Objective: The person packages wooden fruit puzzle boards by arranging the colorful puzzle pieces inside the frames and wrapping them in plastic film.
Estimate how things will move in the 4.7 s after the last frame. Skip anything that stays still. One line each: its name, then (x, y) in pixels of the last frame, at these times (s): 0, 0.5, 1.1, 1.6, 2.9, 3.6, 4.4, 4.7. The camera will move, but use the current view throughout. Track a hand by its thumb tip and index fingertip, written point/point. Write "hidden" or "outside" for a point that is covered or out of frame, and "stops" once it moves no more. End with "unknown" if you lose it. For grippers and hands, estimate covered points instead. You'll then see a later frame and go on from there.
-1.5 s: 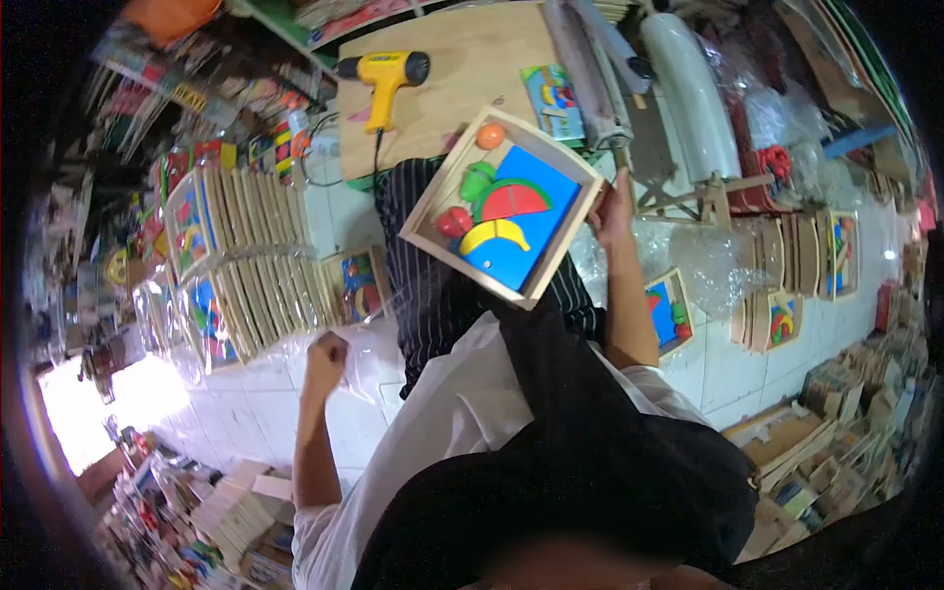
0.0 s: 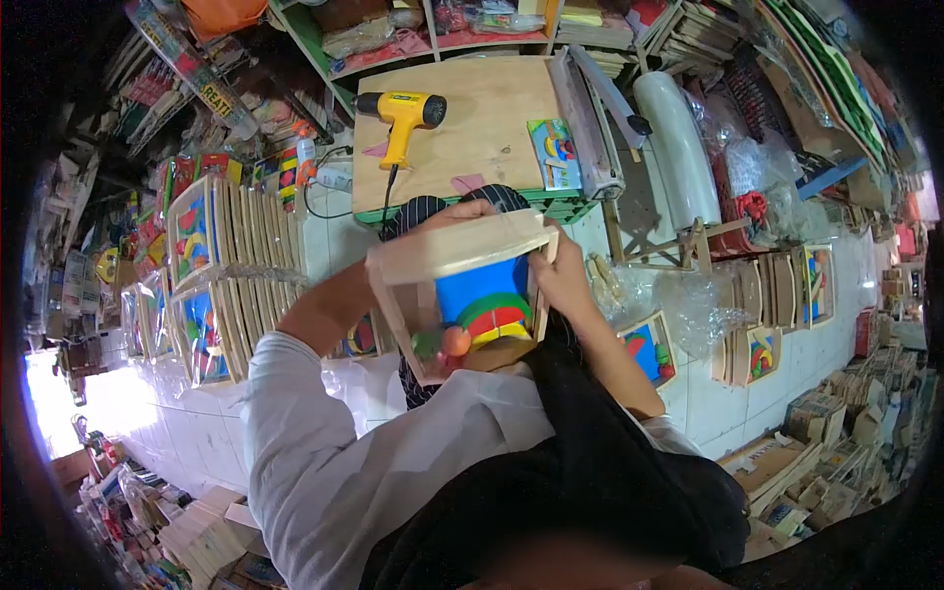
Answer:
wooden fruit puzzle box: (465, 299) (467, 303) (479, 304) (474, 307) (460, 294) (505, 269) (473, 295) (477, 289)
torn clear plastic wrap: (457, 280) (440, 283) (442, 289) (429, 299) (352, 302) (337, 326) (322, 372) (322, 372)
left hand: (487, 216)/(506, 223) (414, 228)/(450, 228) (384, 252)/(437, 240) (379, 251)/(408, 253) (387, 273)/(371, 282) (341, 298)/(335, 297) (362, 335)/(355, 322) (404, 286)/(397, 262)
right hand: (535, 254)/(535, 227) (537, 248)/(526, 230) (551, 260)/(540, 240) (546, 260)/(539, 246) (518, 236)/(517, 227) (554, 218)/(559, 220) (430, 249)/(429, 228) (474, 142)/(477, 144)

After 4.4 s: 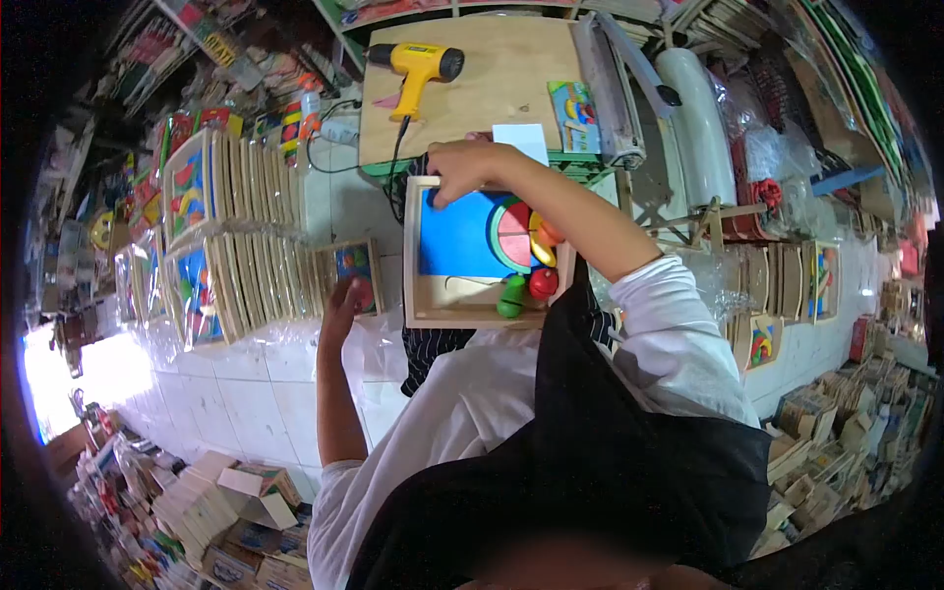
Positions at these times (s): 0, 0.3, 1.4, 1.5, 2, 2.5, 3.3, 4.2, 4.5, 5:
wooden fruit puzzle box: (487, 254) (492, 247) (491, 250) (491, 250) (490, 248) (491, 249) (504, 234) stops
clear plastic film sheet: hidden hidden hidden hidden hidden hidden hidden (735, 115) (732, 118) (725, 172)
small metal scissors: hidden hidden hidden hidden hidden hidden (531, 90) (526, 109) stops
left hand: (363, 292)/(357, 279) (414, 241)/(407, 215) (421, 244)/(410, 219) (422, 245)/(411, 220) (420, 245)/(410, 222) (420, 244)/(411, 221) (608, 293)/(631, 286) (423, 128)/(419, 101) (476, 128)/(484, 97) (577, 177)/(598, 146)
right hand: (444, 202)/(443, 180) (502, 91)/(504, 94) (841, 543)/(827, 573) (832, 552)/(816, 584) (816, 546)/(807, 575) (810, 550)/(809, 578) (533, 93)/(538, 84) (744, 166)/(741, 182) (724, 154)/(728, 163) (715, 153)/(715, 149)

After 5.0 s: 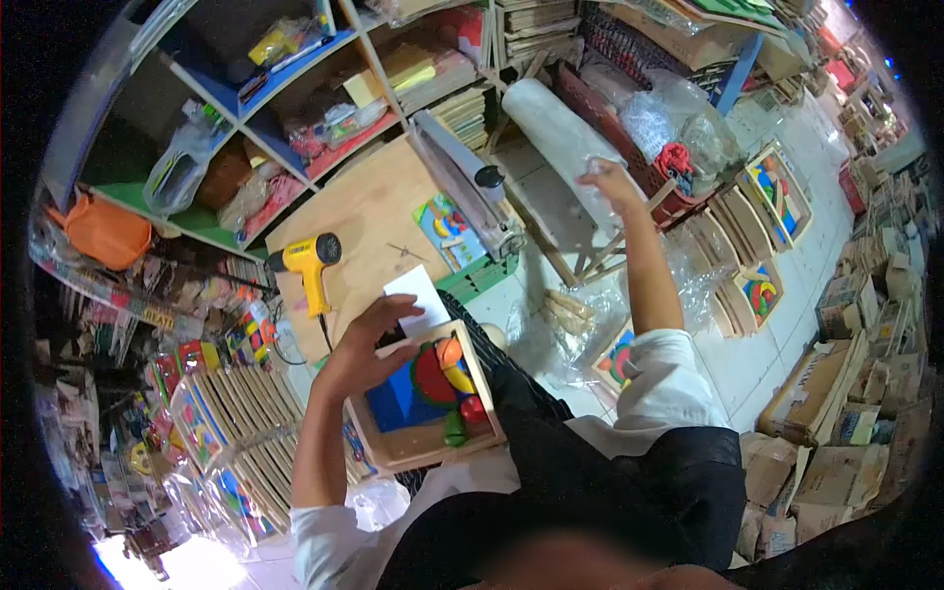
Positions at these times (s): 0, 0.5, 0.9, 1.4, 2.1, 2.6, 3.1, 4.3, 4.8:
wooden fruit puzzle box: (423, 398) (423, 398) (423, 398) (423, 398) (419, 414) (417, 410) (423, 406) (415, 296) (375, 231)
printed fruit label card: (417, 298) (417, 298) (417, 298) (387, 322) (426, 313) (488, 305) (410, 423) stops
clear plastic film sheet: (602, 192) (532, 216) (441, 229) (369, 247) (365, 261) (351, 267) (351, 277) (346, 255) (371, 274)
left hand: (414, 351)/(417, 313) (503, 222)/(481, 205) (372, 222)/(376, 226) (345, 287)/(313, 264) (320, 313)/(311, 292) (307, 312)/(311, 304) (314, 319)/(320, 309) (330, 347)/(321, 309) (380, 372)/(370, 334)
right hand: (580, 182)/(581, 175) (456, 268)/(450, 261) (478, 282)/(472, 274) (373, 345)/(383, 324) (464, 397)/(468, 370) (481, 316)/(492, 314) (459, 390)/(481, 369) (473, 275)/(477, 275) (398, 261)/(407, 264)

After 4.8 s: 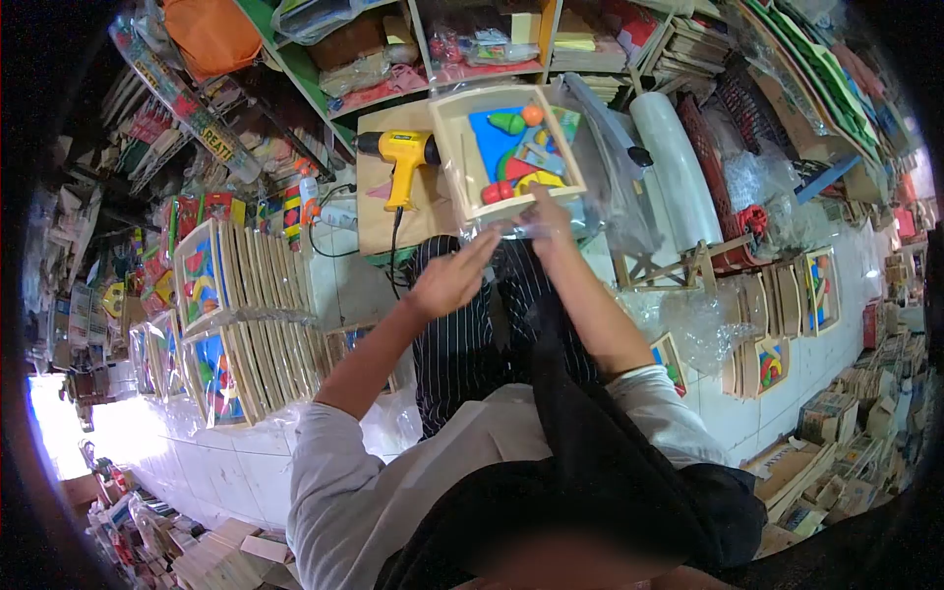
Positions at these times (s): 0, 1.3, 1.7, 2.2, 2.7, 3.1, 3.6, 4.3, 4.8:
wooden fruit puzzle box: (509, 152) (491, 141) (489, 145) (497, 147) (497, 143) (484, 133) (523, 154) (526, 161) (527, 163)
printed fruit label card: (540, 152) (556, 124) (554, 143) (507, 140) (540, 134) stops
clear plastic film sheet: (509, 184) (511, 206) (511, 210) (511, 221) (514, 212) (504, 215) (559, 236) (549, 224) (539, 229)
left hand: (478, 281)/(495, 238) (453, 166)/(466, 174) (454, 170)/(463, 174) (460, 176)/(472, 182) (462, 170)/(476, 179) (452, 148)/(464, 158) (487, 167)/(504, 182) (496, 179)/(508, 192) (498, 181)/(505, 190)
right hand: (533, 187)/(535, 194) (573, 159)/(565, 162) (576, 162)/(577, 158) (550, 147)/(561, 139) (565, 167)/(571, 149) (658, 243)/(635, 244) (694, 253)/(691, 257) (653, 151)/(656, 148) (615, 107)/(609, 102)

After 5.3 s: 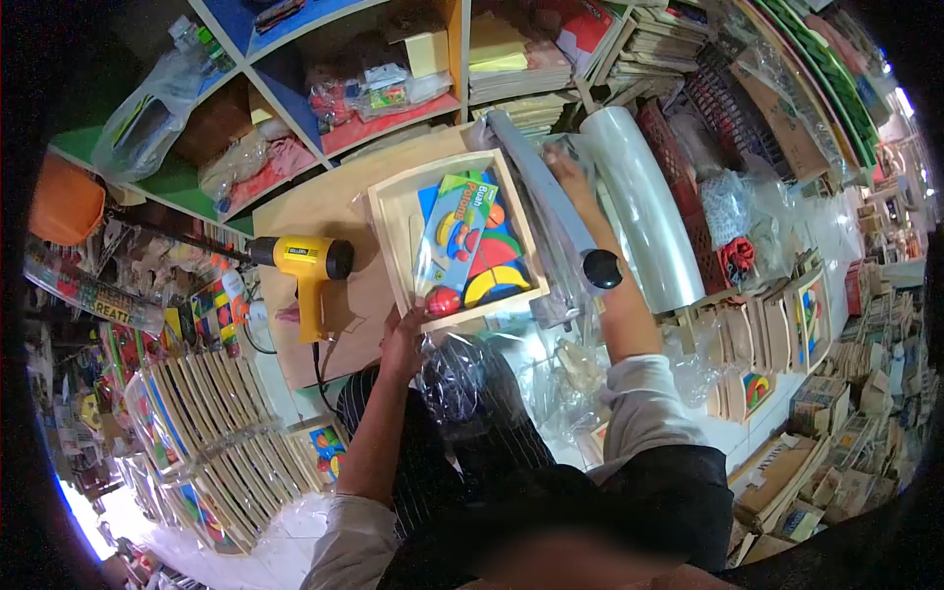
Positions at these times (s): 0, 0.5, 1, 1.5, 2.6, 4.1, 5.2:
wooden fruit puzzle box: (457, 240) (461, 247) (459, 249) (461, 238) (461, 234) (434, 171) (406, 164)
clear plastic film sheet: (472, 342) (477, 355) (476, 349) (479, 346) (479, 350) (462, 286) (444, 283)
grey heat sealer with black knob: (543, 199) (543, 199) (543, 199) (543, 199) (538, 207) (542, 209) (536, 222)
left hand: (418, 300)/(427, 298) (409, 292)/(425, 281) (417, 288)/(417, 275) (416, 279)/(419, 266) (415, 265)/(416, 251) (389, 203)/(392, 194) (367, 194)/(362, 182)
right hand: (547, 163)/(545, 146) (532, 199)/(531, 179) (536, 194)/(534, 174) (538, 203)/(532, 186) (552, 250)/(552, 246) (580, 142)/(590, 124) (583, 272)/(570, 239)

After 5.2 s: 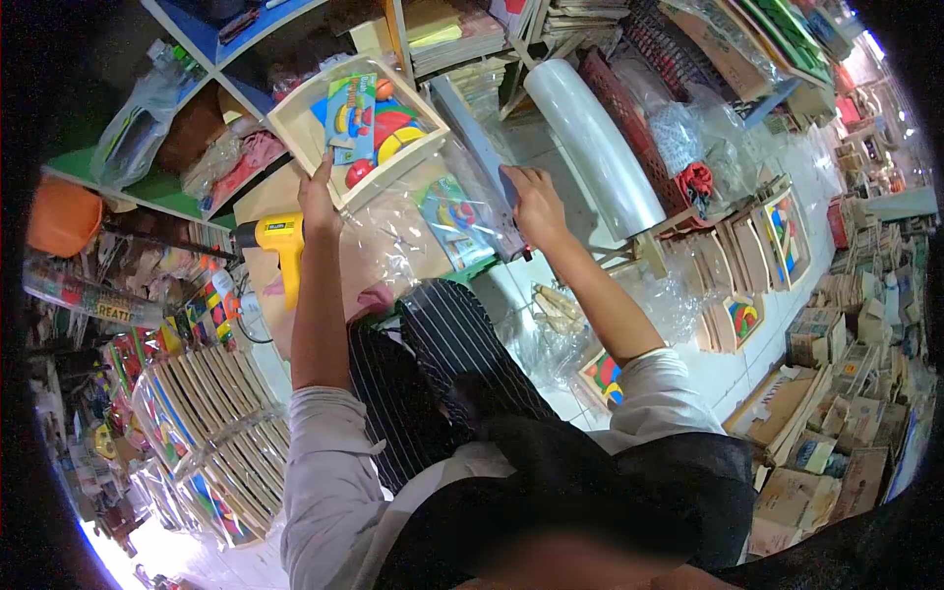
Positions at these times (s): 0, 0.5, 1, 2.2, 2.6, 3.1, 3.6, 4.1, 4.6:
wooden fruit puzzle box: (358, 130) (208, 315) (244, 400) (392, 431) stops
clear plastic film sheet: (406, 229) (322, 396) (390, 429) (506, 408) (506, 408) (513, 382) (502, 383) (511, 370) (514, 366)
left hand: (328, 159)/(324, 152) (204, 399)/(210, 367) (257, 483)/(246, 452) (493, 507)/(496, 475) (611, 507)/(628, 507) (448, 485)/(458, 470) (400, 528)/(387, 486) (331, 474)/(334, 452) outside
right hand: (525, 195)/(508, 167) (521, 191)/(521, 184) (750, 157)/(744, 158) (554, 471)/(541, 420) (613, 438)/(620, 424) (604, 376)/(607, 379) (550, 365)/(557, 349) (565, 342)/(558, 337) (554, 345)/(549, 330)

